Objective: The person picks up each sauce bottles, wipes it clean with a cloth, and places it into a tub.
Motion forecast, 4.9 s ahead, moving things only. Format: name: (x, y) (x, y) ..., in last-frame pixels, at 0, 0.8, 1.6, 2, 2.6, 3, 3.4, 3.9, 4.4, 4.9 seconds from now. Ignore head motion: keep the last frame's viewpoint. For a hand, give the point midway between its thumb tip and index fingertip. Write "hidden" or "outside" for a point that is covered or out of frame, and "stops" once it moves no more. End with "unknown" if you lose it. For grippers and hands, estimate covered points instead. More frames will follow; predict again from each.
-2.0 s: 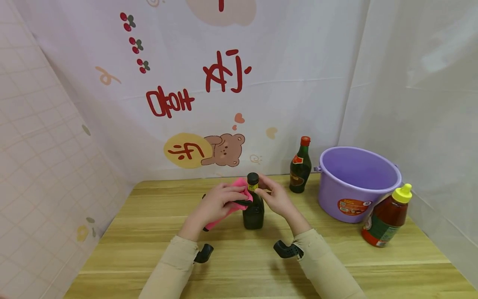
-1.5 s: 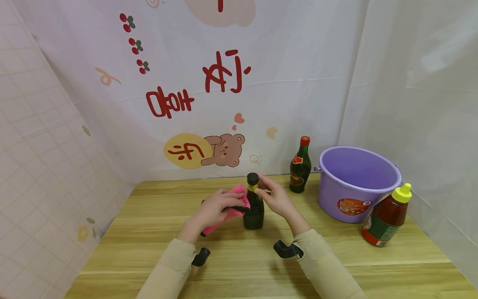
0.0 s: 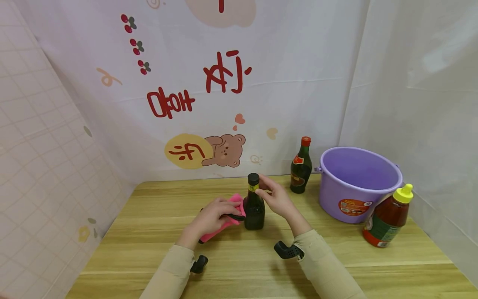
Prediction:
pink cleaning cloth: (228, 219) (229, 225) (228, 227) (226, 222) (223, 214) (226, 205) (232, 198) (235, 201) (234, 209) (232, 214)
left hand: (239, 220) (240, 227) (238, 227) (235, 223) (231, 212) (237, 203) (243, 195) (246, 199) (245, 207) (241, 213)

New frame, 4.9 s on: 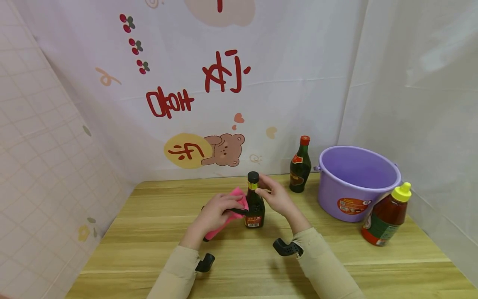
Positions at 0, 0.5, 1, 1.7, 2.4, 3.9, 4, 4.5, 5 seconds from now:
pink cleaning cloth: (231, 213) (229, 220) (230, 226) (223, 209) (234, 198) (230, 217) (230, 217) (229, 222) (230, 226)
left hand: (240, 213) (240, 221) (242, 228) (233, 207) (246, 195) (241, 216) (240, 216) (239, 221) (243, 228)

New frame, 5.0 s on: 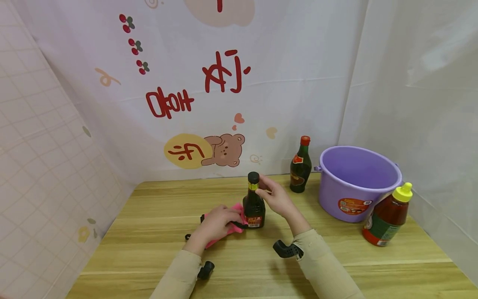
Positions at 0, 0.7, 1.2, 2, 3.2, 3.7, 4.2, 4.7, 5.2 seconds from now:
pink cleaning cloth: (230, 227) (230, 228) (224, 224) (224, 222) (241, 220) (240, 223) (228, 222) (222, 225) (222, 225)
dark sauce bottle with black cap: (254, 205) (254, 205) (253, 205) (254, 205) (298, 167) (339, 136) (357, 139) (353, 156) (346, 162)
left hand: (243, 228) (241, 229) (232, 224) (234, 222) (250, 223) (251, 229) (239, 230) (233, 230) (232, 231)
right hand: (255, 183) (255, 183) (253, 179) (252, 181) (306, 136) (358, 98) (370, 101) (361, 125) (355, 139)

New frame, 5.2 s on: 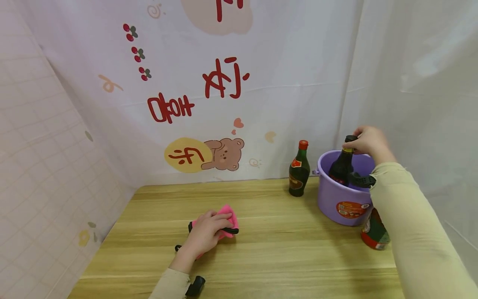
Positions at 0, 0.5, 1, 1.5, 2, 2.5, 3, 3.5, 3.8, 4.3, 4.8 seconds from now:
pink cleaning cloth: (221, 228) (221, 229) (222, 229) (222, 230) (226, 229) (230, 227) (236, 226) (239, 225) stops
left hand: (231, 233) (229, 235) (230, 235) (232, 236) (234, 235) (239, 232) (246, 232) (249, 231) (250, 230) (250, 229) (248, 226)
right hand: (351, 143) (348, 151) (349, 156) (350, 156) (349, 153) (330, 137) (313, 138) (306, 140) (305, 143) (304, 147) (301, 147)

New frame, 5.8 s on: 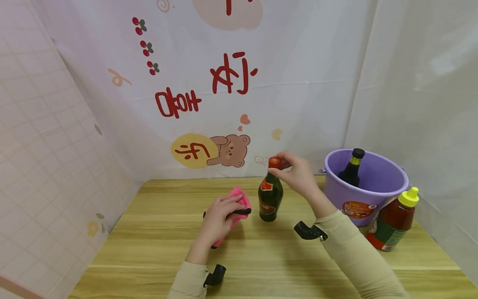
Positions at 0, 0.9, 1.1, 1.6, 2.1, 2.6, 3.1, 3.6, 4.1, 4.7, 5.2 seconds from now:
pink cleaning cloth: (233, 213) (231, 214) (231, 213) (232, 208) (239, 197) (243, 194) (243, 201) (239, 210) (237, 218) (239, 226) (240, 229)
green bottle with red cap: (270, 192) (263, 202) stops
left hand: (243, 213) (241, 211) (241, 210) (243, 205) (250, 197) (255, 195) (254, 202) (248, 211) (246, 219) (250, 230) (252, 234)
right hand: (272, 165) (262, 176) stops

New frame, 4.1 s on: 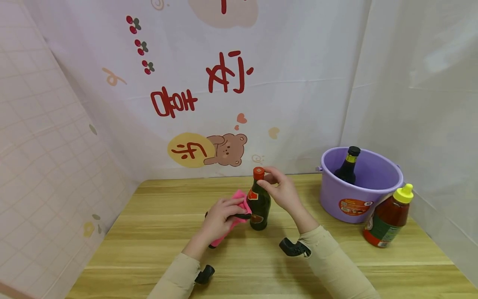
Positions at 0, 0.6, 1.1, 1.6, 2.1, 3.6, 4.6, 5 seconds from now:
pink cleaning cloth: (234, 217) (236, 225) (237, 228) (232, 221) (229, 194) (238, 202) (233, 214) (234, 217)
left hand: (243, 218) (248, 229) (249, 233) (242, 224) (240, 192) (246, 201) (243, 214) (245, 219)

